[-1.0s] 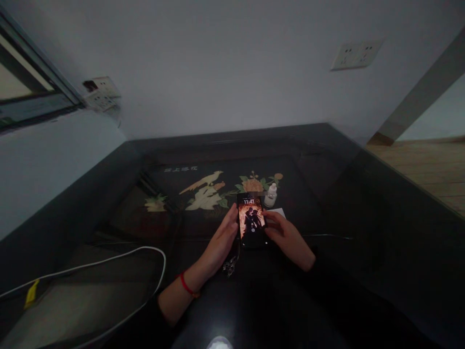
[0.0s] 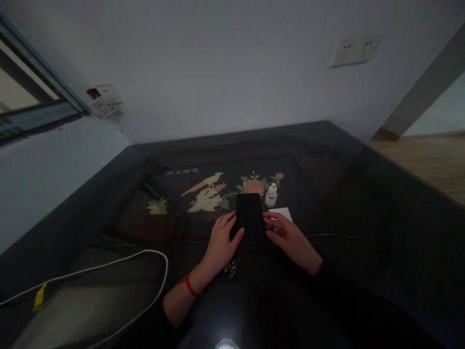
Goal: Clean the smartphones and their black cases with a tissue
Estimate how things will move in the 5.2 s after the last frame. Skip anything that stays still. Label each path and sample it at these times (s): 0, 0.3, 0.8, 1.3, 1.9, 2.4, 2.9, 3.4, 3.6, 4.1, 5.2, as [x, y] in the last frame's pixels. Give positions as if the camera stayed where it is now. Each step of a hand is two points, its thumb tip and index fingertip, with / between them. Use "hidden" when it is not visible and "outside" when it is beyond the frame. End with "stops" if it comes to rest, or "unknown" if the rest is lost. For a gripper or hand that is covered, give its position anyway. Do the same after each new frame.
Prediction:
black smartphone: [250, 220] [246, 226] [252, 230] [245, 223] [241, 228] [241, 230] [242, 230] [241, 231] [242, 234] [248, 238] [247, 241]
black phone case with charm: [250, 222] [246, 228] [252, 232] [245, 225] [241, 230] [241, 232] [242, 232] [241, 233] [242, 236] [248, 240] [247, 242]
left hand: [242, 228]/[242, 215] [238, 225]/[233, 210] [239, 230]/[236, 216] [222, 220]/[223, 216] [214, 215]/[215, 211] [215, 219]/[215, 214] [215, 219]/[216, 213] [216, 214]/[217, 211] [218, 214]/[219, 212] [228, 218]/[228, 216] [226, 218]/[227, 216]
right hand: [265, 232]/[262, 216] [267, 228]/[263, 209] [280, 217]/[275, 200] [278, 222]/[275, 212] [278, 255]/[266, 237] [278, 256]/[269, 240] [278, 258]/[267, 239] [275, 260]/[266, 241] [277, 263]/[265, 245] [283, 247]/[265, 229] [289, 260]/[268, 245]

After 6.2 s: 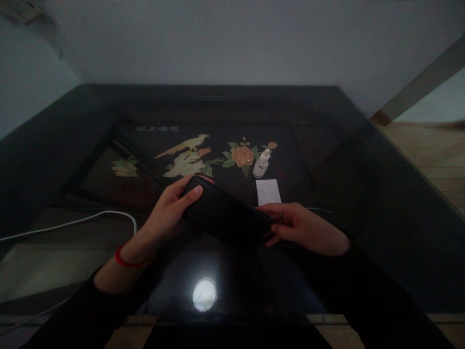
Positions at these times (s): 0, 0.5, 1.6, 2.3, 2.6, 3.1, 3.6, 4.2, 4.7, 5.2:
black smartphone: [227, 212] [220, 213] [234, 235] [242, 237] [250, 238] [239, 225] [231, 220] [244, 199] [238, 194] [235, 193]
black phone case with charm: [227, 214] [219, 214] [235, 236] [241, 238] [235, 226] [219, 214] [200, 211] [196, 195] stops
left hand: [206, 187]/[210, 184] [200, 187]/[206, 184] [225, 207]/[252, 228] [233, 217]/[240, 204] [231, 212]/[238, 201] [215, 199]/[224, 189] [221, 208]/[213, 188] [208, 187]/[198, 165] [199, 187]/[192, 169] [196, 187]/[185, 173]
right hand: [270, 238]/[246, 217] [259, 237]/[239, 225] [267, 203]/[253, 187] [252, 217]/[254, 192] [251, 225]/[262, 200] [250, 220]/[257, 185] [236, 228]/[239, 202] [251, 195]/[252, 173] [244, 193]/[245, 174] [241, 196]/[238, 176]

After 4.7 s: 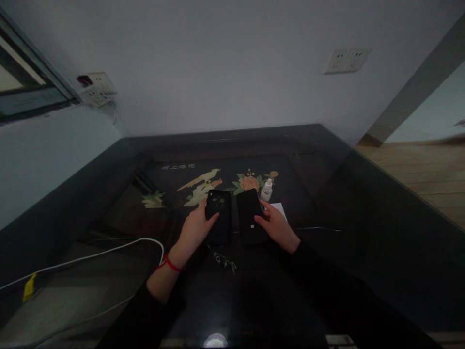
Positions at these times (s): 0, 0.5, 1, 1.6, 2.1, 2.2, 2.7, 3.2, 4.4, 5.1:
small clear bottle cap: [270, 181] [270, 181] [270, 181] [270, 181] [270, 176] [270, 177] [270, 176] [270, 177] [287, 202] [274, 169]
left hand: [216, 213]/[209, 199] [213, 213]/[203, 202] [210, 211]/[202, 200] [234, 204]/[228, 189] [270, 190]/[263, 187] [270, 190]/[263, 186] [271, 189]/[265, 186] stops
right hand: [255, 217]/[254, 200] [252, 219]/[248, 202] [251, 216]/[247, 200] [280, 176]/[278, 178] [269, 179]/[268, 179] [270, 179]/[267, 178] [267, 177]/[268, 178] [270, 177]/[270, 178] [287, 197]/[286, 201] [275, 164]/[273, 164]

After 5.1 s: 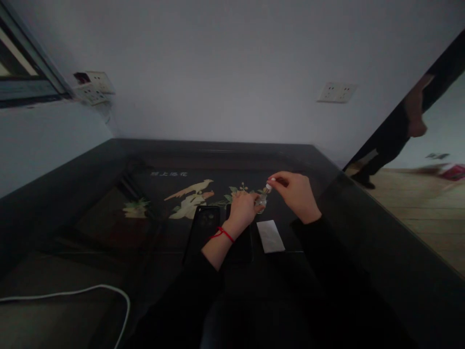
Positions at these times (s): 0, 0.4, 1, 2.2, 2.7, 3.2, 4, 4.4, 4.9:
black phone case with charm: [203, 232] [203, 232] [203, 232] [204, 219] [237, 246] [240, 253] [253, 279] [250, 278] [251, 275]
white tissue: [270, 236] [270, 236] [270, 236] [269, 233] [268, 226] [281, 221] [264, 235] [256, 241] [267, 228]
left hand: [263, 207]/[260, 200] [263, 206]/[260, 199] [264, 207]/[260, 200] [193, 213]/[193, 205] [224, 237]/[228, 220] [232, 250]/[229, 225] [248, 274]/[245, 238] [240, 261]/[254, 253] [236, 250]/[251, 239]
right hand: [269, 182]/[268, 182] [262, 193]/[260, 192] [272, 201]/[278, 205] [269, 231]/[267, 216] [271, 229]/[265, 221] [277, 218]/[279, 216] [270, 237]/[257, 224] [266, 248]/[251, 233] [274, 238]/[258, 225]

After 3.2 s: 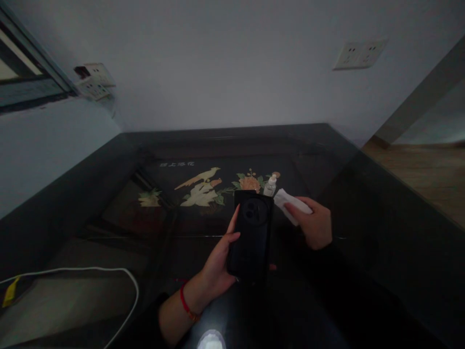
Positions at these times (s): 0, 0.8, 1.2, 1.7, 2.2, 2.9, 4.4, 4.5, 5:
black phone case with charm: [249, 237] [263, 260] [260, 259] [260, 256] [257, 252] [256, 246] [261, 244] [262, 245] [258, 245]
white tissue: [291, 205] [273, 218] [264, 225] [276, 212] [264, 235] [261, 233] [286, 219] [284, 219] [250, 285]
left hand: [241, 233]/[237, 210] [258, 255]/[254, 222] [249, 244]/[263, 236] [245, 233]/[260, 223] [239, 229]/[251, 222] [234, 224]/[247, 216] [254, 252]/[243, 218] [253, 251]/[244, 218] unknown
right hand: [286, 202]/[288, 200] [280, 221]/[265, 208] [275, 231]/[260, 217] [284, 221]/[267, 208] [276, 241]/[258, 228] [271, 244]/[253, 229] [285, 217]/[275, 208] [282, 220]/[270, 211] [254, 285]/[238, 276]

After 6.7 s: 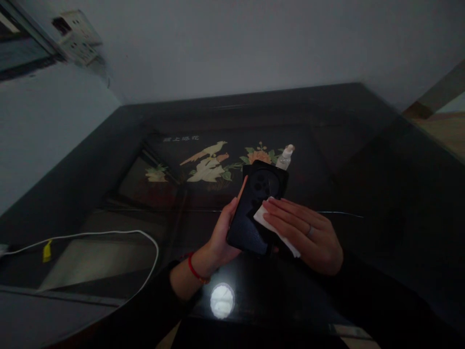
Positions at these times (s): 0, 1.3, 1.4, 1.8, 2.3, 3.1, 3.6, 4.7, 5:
black phone case with charm: [256, 208] [234, 198] [234, 199] [245, 202] [258, 210] [253, 205] [256, 212] [265, 229] [258, 222]
white tissue: [273, 226] [266, 253] [260, 258] [279, 238] [275, 230] [284, 209] [286, 211] [300, 197] [299, 196]
left hand: [241, 195]/[258, 187] [223, 216]/[208, 186] [224, 216]/[208, 186] [232, 213]/[218, 182] [247, 201]/[248, 183] [243, 196]/[244, 178] [248, 201]/[249, 180] [254, 208]/[272, 203] [247, 203]/[269, 201]
right hand: [279, 237]/[258, 226] [269, 257]/[250, 248] [270, 258]/[251, 249] [280, 245]/[260, 234] [283, 238]/[265, 229] [292, 219]/[274, 210] [292, 224]/[275, 212] [306, 205]/[292, 189] [305, 205]/[292, 189]

